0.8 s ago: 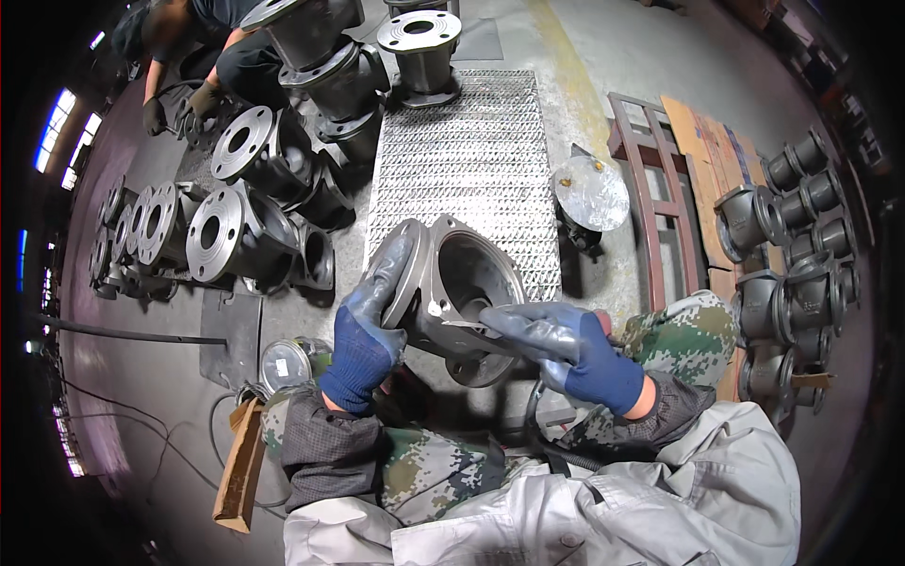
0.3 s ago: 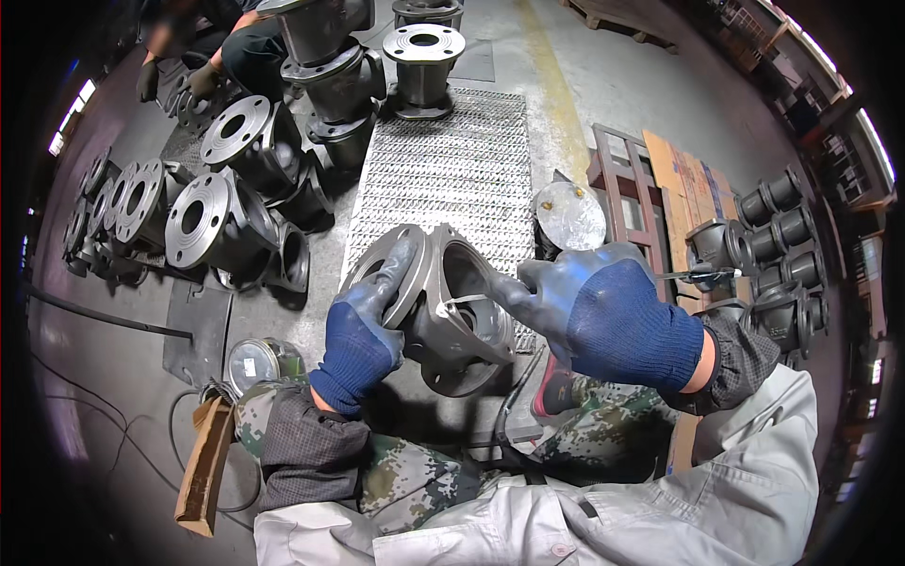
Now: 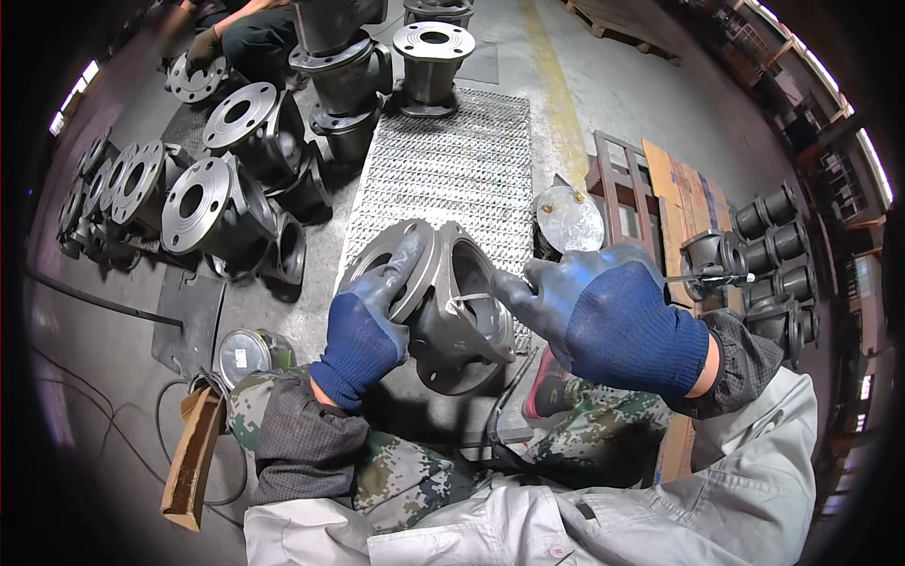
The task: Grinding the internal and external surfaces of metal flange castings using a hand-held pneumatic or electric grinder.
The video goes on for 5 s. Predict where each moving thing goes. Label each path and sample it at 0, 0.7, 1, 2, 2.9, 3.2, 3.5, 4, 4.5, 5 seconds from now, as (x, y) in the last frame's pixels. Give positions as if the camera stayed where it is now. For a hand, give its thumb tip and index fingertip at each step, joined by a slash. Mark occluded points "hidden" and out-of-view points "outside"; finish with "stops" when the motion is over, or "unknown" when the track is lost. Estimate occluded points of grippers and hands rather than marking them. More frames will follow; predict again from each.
long thin metal scraper tool: (485, 296) (481, 299) (478, 301) (476, 309) (480, 308) (472, 315) (465, 316) stops
left hand: (397, 315)/(420, 236) (404, 316)/(421, 237) (404, 318)/(420, 238) (404, 318)/(419, 237) (384, 319)/(403, 242) (372, 326)/(385, 257) (365, 331)/(380, 261) (364, 330)/(382, 254) (364, 326)/(384, 260) (367, 323)/(387, 258)
right hand: (543, 315)/(523, 279) (551, 335)/(511, 291) (541, 343)/(508, 307) (525, 337)/(505, 307) (544, 344)/(501, 299) (526, 339)/(487, 304) (518, 338)/(478, 303) (507, 334)/(477, 302) (507, 332)/(475, 299) (513, 335)/(476, 293)

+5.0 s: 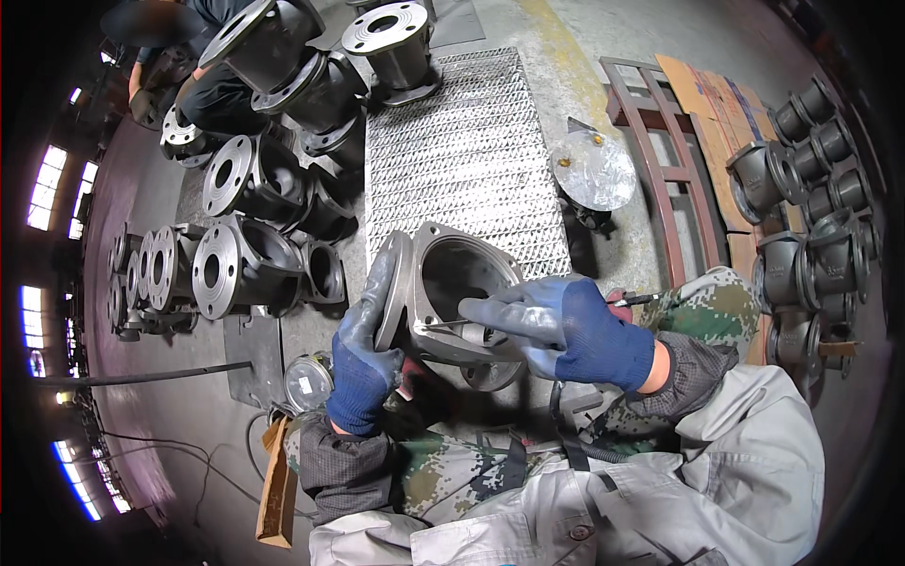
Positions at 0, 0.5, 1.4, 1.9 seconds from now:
long thin metal scraper tool: (467, 324) (458, 268) (470, 265) (449, 271)
left hand: (389, 344)/(389, 278) (393, 354)/(384, 273) (398, 353)/(383, 277) (374, 320)/(378, 279)
right hand: (530, 334)/(471, 306) (471, 309)/(471, 265) (489, 294)/(485, 261) (477, 294)/(466, 261)

